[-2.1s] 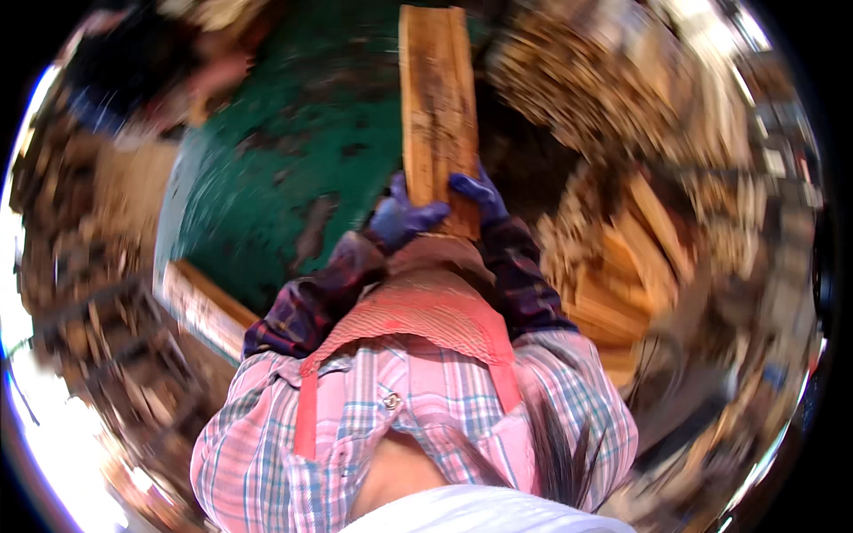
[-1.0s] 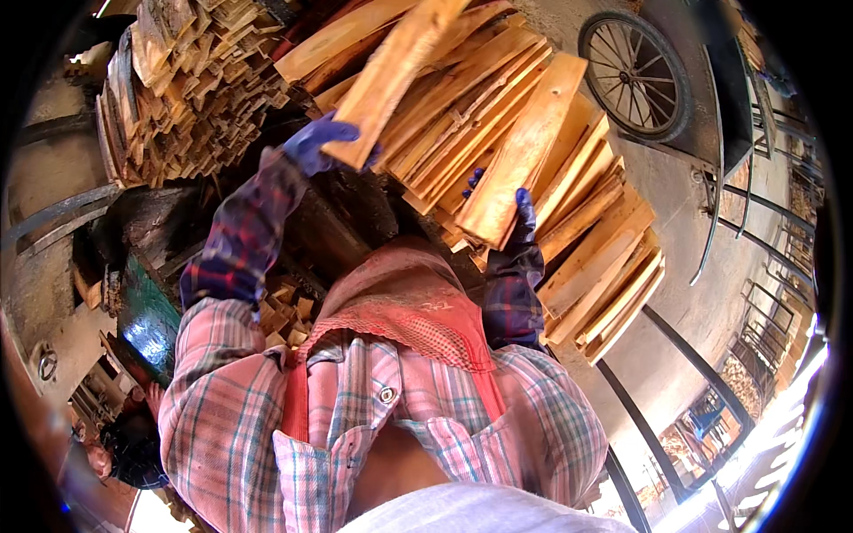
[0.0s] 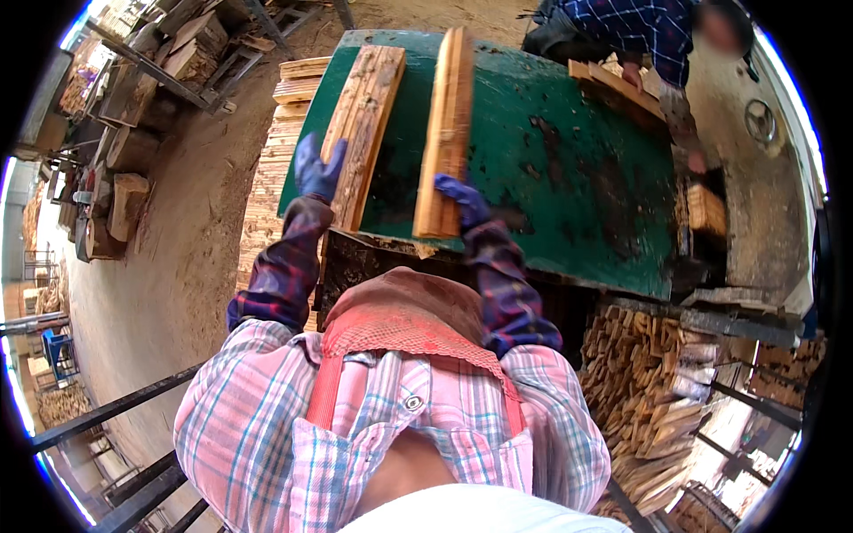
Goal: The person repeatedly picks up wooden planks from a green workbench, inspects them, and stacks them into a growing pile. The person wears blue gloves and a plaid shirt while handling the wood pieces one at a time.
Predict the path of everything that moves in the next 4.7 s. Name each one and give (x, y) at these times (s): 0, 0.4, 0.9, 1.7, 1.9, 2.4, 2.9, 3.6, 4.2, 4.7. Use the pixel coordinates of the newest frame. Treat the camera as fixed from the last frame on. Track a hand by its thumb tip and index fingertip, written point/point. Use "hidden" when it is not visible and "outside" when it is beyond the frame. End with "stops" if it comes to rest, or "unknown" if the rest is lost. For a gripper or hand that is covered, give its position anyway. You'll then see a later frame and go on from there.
orange wooden planks with dark specks: (446, 133) (400, 135) (444, 94) stops
small bundle of sawn planks: (360, 133) (371, 109) (423, 81) stops
pale knotted plank with bark edge: hidden hidden (692, 238) (684, 231) (658, 229) (596, 287) (551, 450) (513, 500) (513, 500) hidden
thin smooth orange plank: hidden hidden hidden (680, 188) (676, 182) (613, 157) (575, 193) (566, 380) (573, 480) hidden
narrow bundle of orange planks: (706, 211) (706, 211) (706, 211) (706, 211) (706, 211) (706, 211) (706, 211) (706, 211) (690, 201) (643, 185)
left hand: (358, 152)/(334, 141) (350, 149)/(334, 144) (605, 184)/(598, 175) (655, 175)/(654, 178) (656, 173)/(658, 175) (589, 160)/(591, 153) (501, 217)/(503, 197) (540, 354)/(567, 341) (649, 208)/(668, 174) (563, 208)/(577, 166)
right hand: (444, 192)/(436, 185) (416, 178)/(409, 182) (692, 237)/(681, 242) (658, 214)/(655, 216) (614, 222)/(610, 220) (586, 311)/(578, 307) (529, 429)/(527, 420) (588, 395)/(584, 380) (578, 459)/(577, 453) (648, 219)/(666, 234)

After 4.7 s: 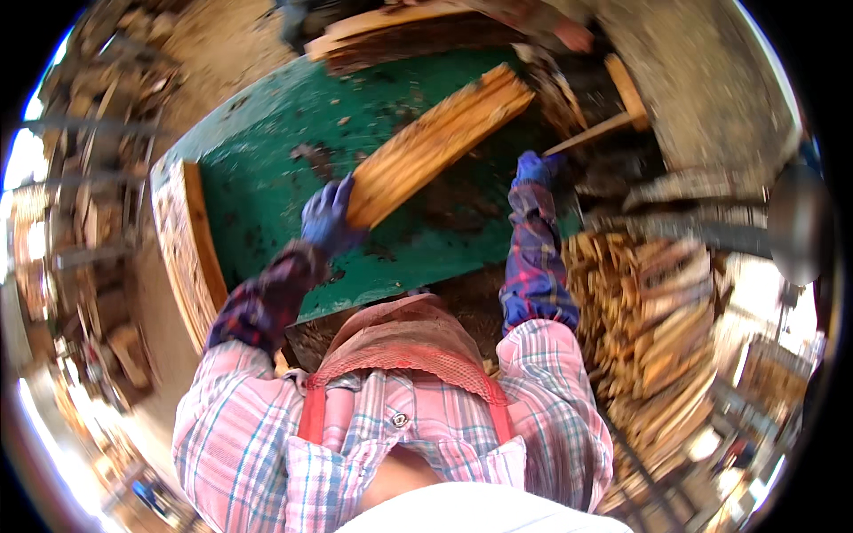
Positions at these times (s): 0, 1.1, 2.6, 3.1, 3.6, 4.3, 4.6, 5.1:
orange wooden planks with dark specks: (200, 240) (204, 260) hidden hidden hidden hidden hidden hidden
small bundle of sawn planks: (180, 253) (201, 287) hidden hidden hidden hidden hidden hidden
narrow bundle of orange planks: (440, 144) (225, 215) hidden hidden hidden hidden hidden hidden
rough bark-edged plank: hidden hidden hidden hidden hidden (644, 27) (643, 30) (580, 62)
left hand: (365, 230)/(352, 176) (186, 269)/(191, 258) (321, 52)/(324, 47) (508, 26)/(508, 33) (560, 3)/(551, 5) outside outside (462, 49)/(449, 43)
right hand: (518, 146)/(558, 147) (195, 224)/(196, 215) (496, 34)/(492, 45) (653, 45)/(653, 60) (647, 35)/(643, 40) (635, 16)/(636, 29) (622, 16)/(623, 31) (533, 76)/(525, 79)

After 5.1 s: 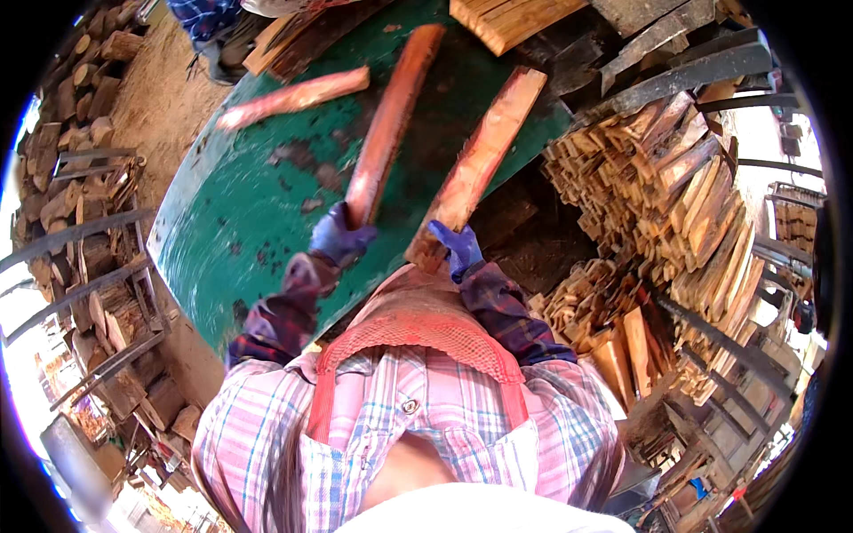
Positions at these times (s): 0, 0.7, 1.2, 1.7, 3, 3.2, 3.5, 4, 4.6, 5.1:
reddish bark-covered slab: (393, 123) (575, 375) (549, 444) hidden hidden hidden hidden hidden hidden hidden
thick bundle of sawdust-covered planks: (513, 16) (513, 16) (513, 16) (513, 16) (286, 227) (284, 243) (235, 365) (220, 312) hidden hidden
left hand: (367, 228)/(354, 213) (461, 305)/(475, 284) (461, 318)/(479, 297) (454, 194)/(435, 132) (263, 240)/(264, 230) (254, 269)/(253, 258) (242, 452)/(235, 439) outside outside outside
right hand: (437, 220)/(433, 214) (541, 368)/(536, 365) (521, 422)/(522, 418) (537, 295)/(535, 300) (298, 184)/(296, 204) (305, 192)/(298, 196) (317, 338)/(324, 334) (517, 8)/(510, 12) (716, 49)/(717, 53) (719, 36)/(725, 37)

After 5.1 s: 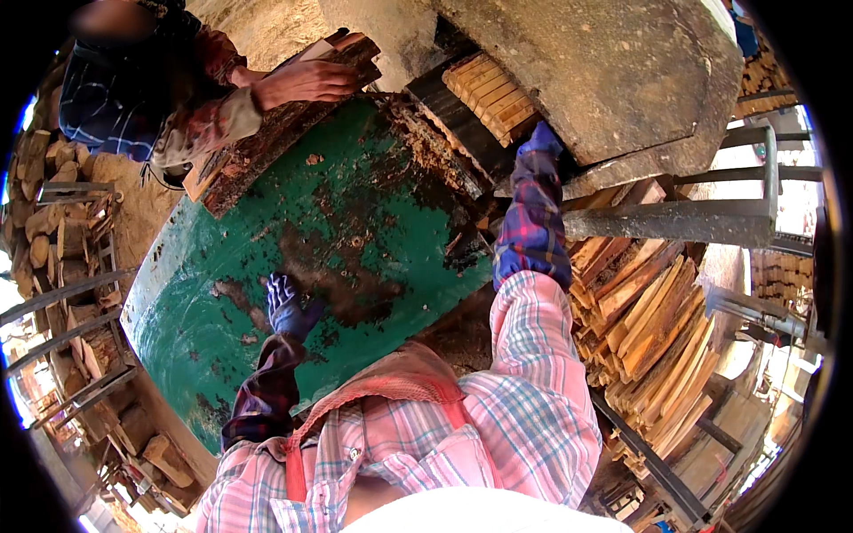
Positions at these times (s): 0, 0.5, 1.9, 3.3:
brown bark-edged slab: hidden (511, 128) (518, 171) (530, 383)
left hand: (316, 303)/(288, 280) (312, 299)/(285, 278) (342, 325)/(322, 292) (482, 390)/(488, 386)
right hand: (538, 121)/(550, 111) (536, 110)/(540, 110) (486, 182)/(479, 187) (467, 426)/(470, 421)

